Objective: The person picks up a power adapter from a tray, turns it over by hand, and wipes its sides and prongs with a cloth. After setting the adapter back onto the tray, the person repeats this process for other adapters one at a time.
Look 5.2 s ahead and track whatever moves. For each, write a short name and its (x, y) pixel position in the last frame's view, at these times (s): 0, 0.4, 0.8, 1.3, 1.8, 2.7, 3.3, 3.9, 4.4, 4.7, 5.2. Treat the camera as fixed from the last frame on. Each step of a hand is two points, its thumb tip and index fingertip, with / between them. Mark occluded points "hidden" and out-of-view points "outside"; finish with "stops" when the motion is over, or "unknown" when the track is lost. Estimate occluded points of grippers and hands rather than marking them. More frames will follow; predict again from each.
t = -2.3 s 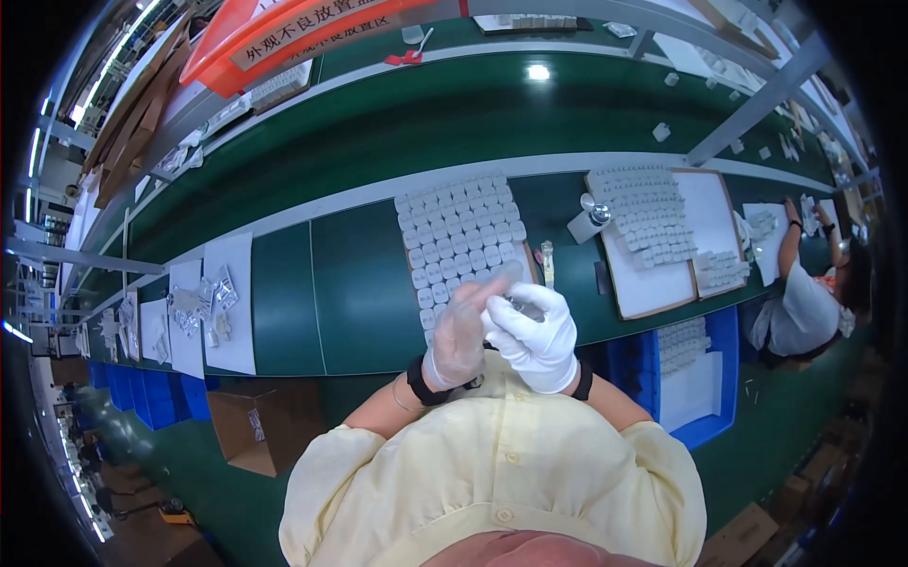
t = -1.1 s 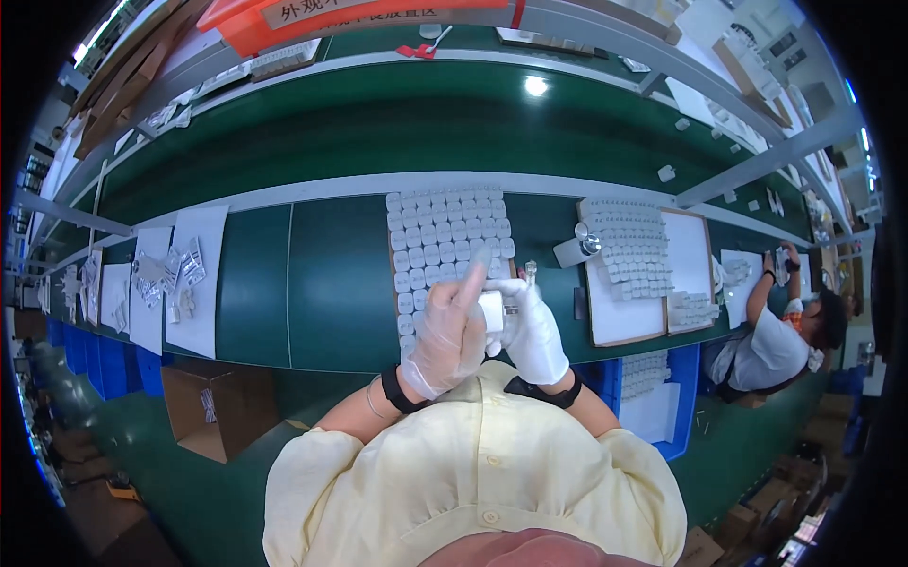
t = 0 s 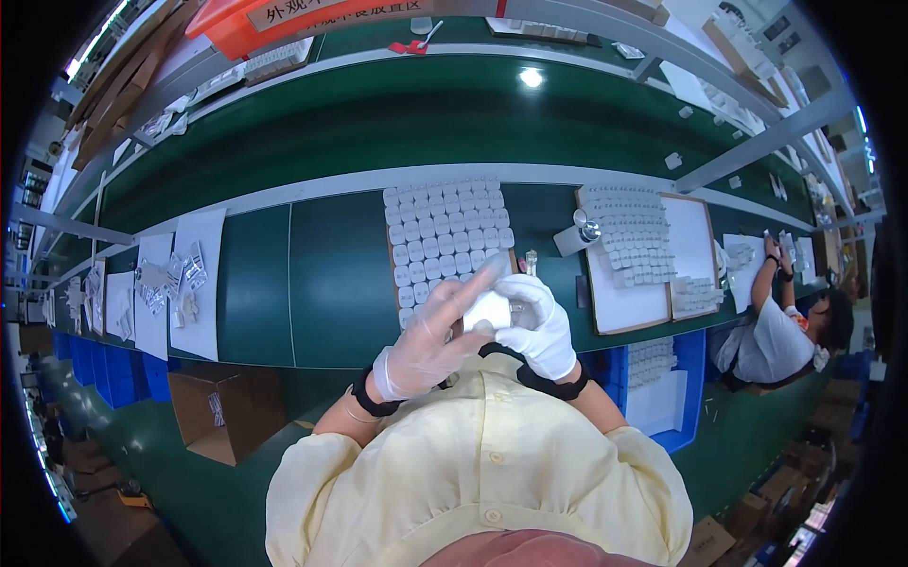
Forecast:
white power adapter: (487, 313) (491, 316) (497, 317) (486, 190) (537, 125) (595, 140) stops
white power adapter: hidden hidden hidden hidden hidden (509, 234) (511, 314) (511, 331) (510, 333) (527, 331) (510, 313)
left hand: (480, 334)/(489, 272) (484, 343)/(487, 278) (474, 332)/(483, 283) (457, 293)/(437, 245) (397, 311)/(393, 286) (472, 314)/(481, 286) (525, 341)/(526, 279) (513, 364)/(526, 300) (503, 341)/(515, 289) (506, 330)/(513, 287) (477, 271)/(519, 290)
right hand: (488, 344)/(501, 287) (489, 346)/(500, 282) (492, 337)/(498, 280) (488, 190)/(491, 183) (525, 136)/(529, 133) (505, 239)/(516, 228) (520, 292)/(495, 288) (486, 350)/(490, 302) (487, 351)/(501, 311) (495, 336)/(513, 306) (486, 331)/(507, 292)

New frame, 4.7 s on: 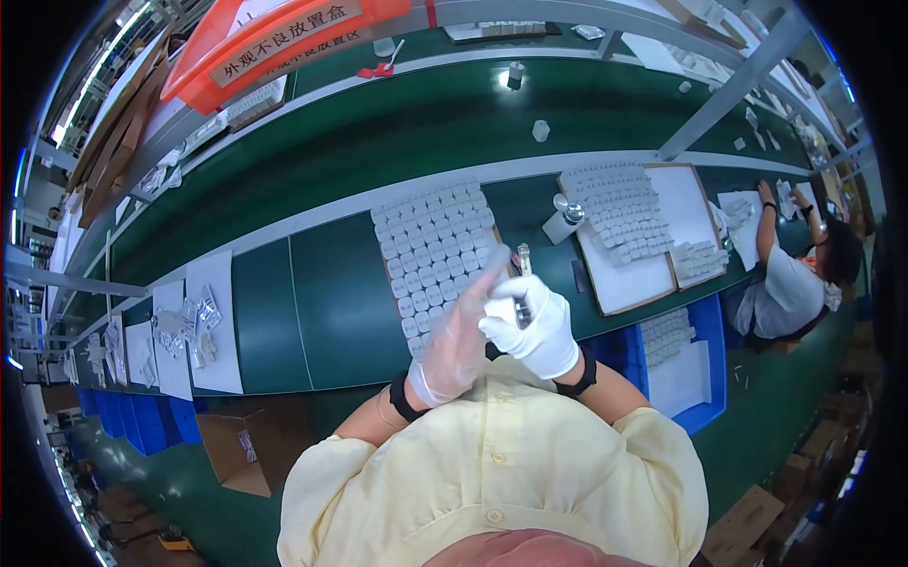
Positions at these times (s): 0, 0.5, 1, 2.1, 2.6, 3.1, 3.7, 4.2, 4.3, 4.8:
white power adapter: (504, 312) (487, 299) (489, 317) (489, 301) (497, 308) (502, 140) (536, 131) stops
left hand: (490, 317)/(495, 276) (458, 266)/(503, 278) (466, 281)/(509, 293) (503, 324)/(488, 262) (499, 326)/(494, 273) (398, 282)/(401, 271) (400, 282)/(407, 281) (445, 298)/(446, 288) (458, 299)/(451, 279) (502, 315)/(487, 249)
right hand: (480, 324)/(495, 293) (472, 321)/(485, 279) (490, 325)/(491, 305) (513, 310)/(514, 280) (493, 295)/(496, 280) (497, 137)/(496, 132) (489, 190)/(492, 188) (499, 287)/(501, 272) (503, 280)/(509, 267) (507, 260)/(482, 267)

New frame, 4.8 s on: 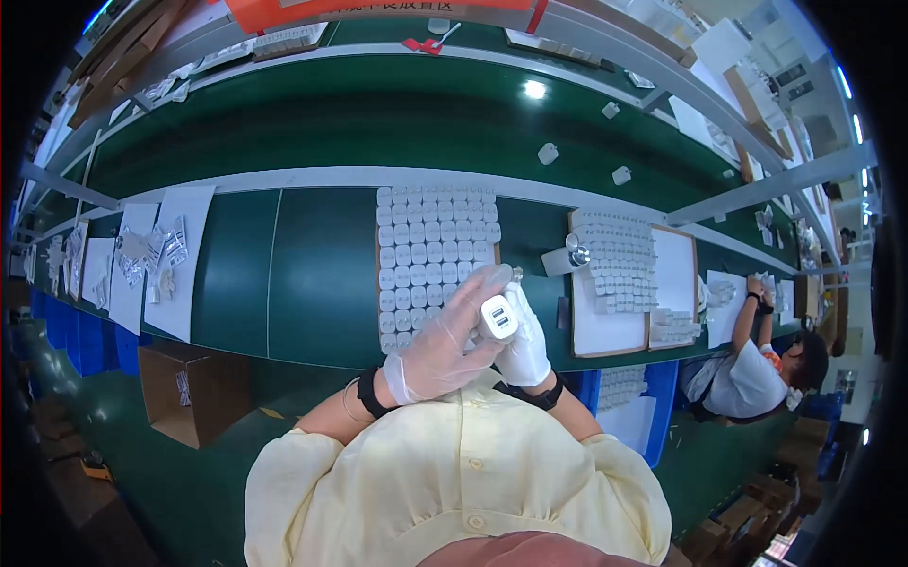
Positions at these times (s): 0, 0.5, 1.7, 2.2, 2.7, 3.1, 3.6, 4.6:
white power adapter: (498, 316) (485, 332) (527, 344) (525, 343) (516, 341) (519, 349) (502, 335) (501, 337)
left hand: (500, 349)/(505, 281) (487, 364)/(507, 299) (496, 362)/(509, 295) (490, 359)/(504, 304) (489, 363)/(500, 298) (471, 308)/(501, 313) (468, 285)/(507, 309) (468, 282)/(495, 304)
right hand: (517, 293)/(489, 293) (464, 343)/(471, 297) (503, 343)/(516, 314) (510, 352)/(526, 303) (503, 356)/(521, 313) (473, 349)/(507, 314) (470, 351)/(500, 318) (476, 365)/(483, 352)

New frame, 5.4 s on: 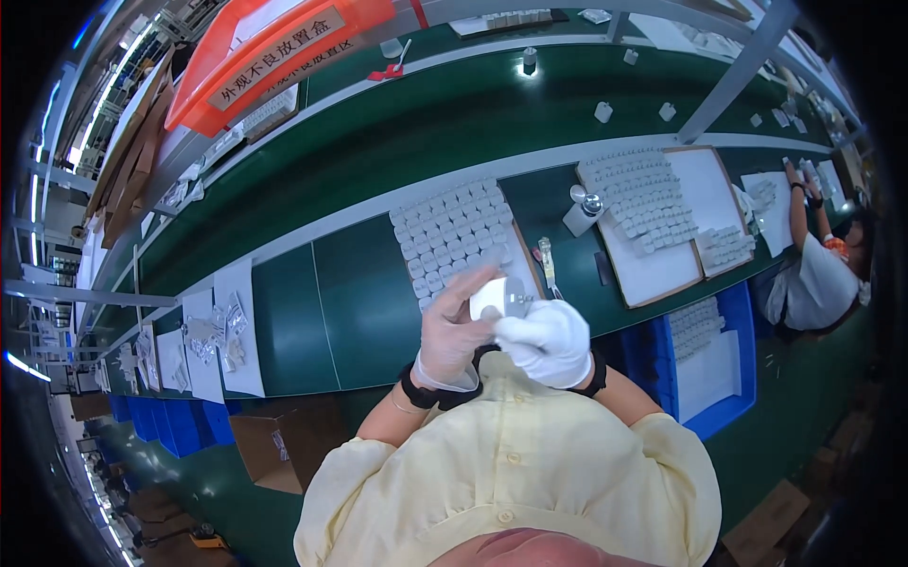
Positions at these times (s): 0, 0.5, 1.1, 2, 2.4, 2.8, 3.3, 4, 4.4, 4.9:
white power adapter: (491, 301) (492, 295) (489, 290) (517, 116) (515, 111) (541, 119) stops
white power adapter: hidden hidden hidden hidden hidden (506, 251) (511, 252) (499, 296) (494, 305) (493, 303)
left hand: (500, 322)/(493, 269) (513, 323)/(488, 267) (515, 316)/(488, 268) (436, 293)/(428, 269) (435, 299)/(434, 285) (438, 288)/(441, 276) (470, 300)/(473, 288) (516, 317)/(500, 261) (508, 333)/(501, 277) (480, 298)/(493, 269)
right hand: (497, 334)/(492, 309) (522, 292)/(516, 270) (515, 292)/(515, 267) (513, 118)/(515, 118) (513, 126)/(519, 120) (500, 260)/(504, 249) (506, 258)/(511, 241) (499, 266)/(483, 273) (486, 315)/(475, 287) (483, 325)/(488, 280)

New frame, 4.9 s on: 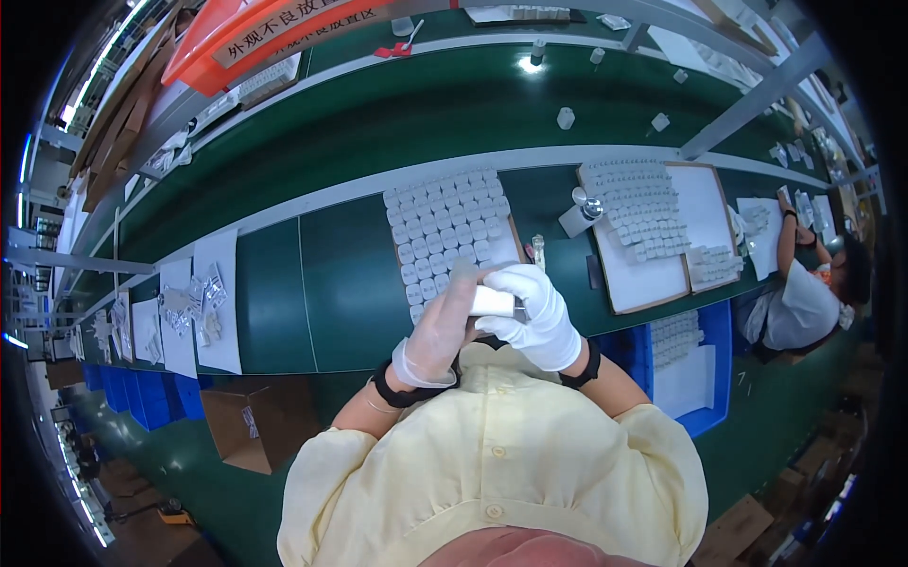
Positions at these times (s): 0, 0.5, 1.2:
white power adapter: (492, 302) (502, 294) (447, 309)
left hand: (479, 296)/(493, 266) (480, 308)/(475, 247) (461, 287)/(464, 272)
right hand: (480, 323)/(491, 278) (495, 307)/(507, 273) (448, 335)/(446, 294)

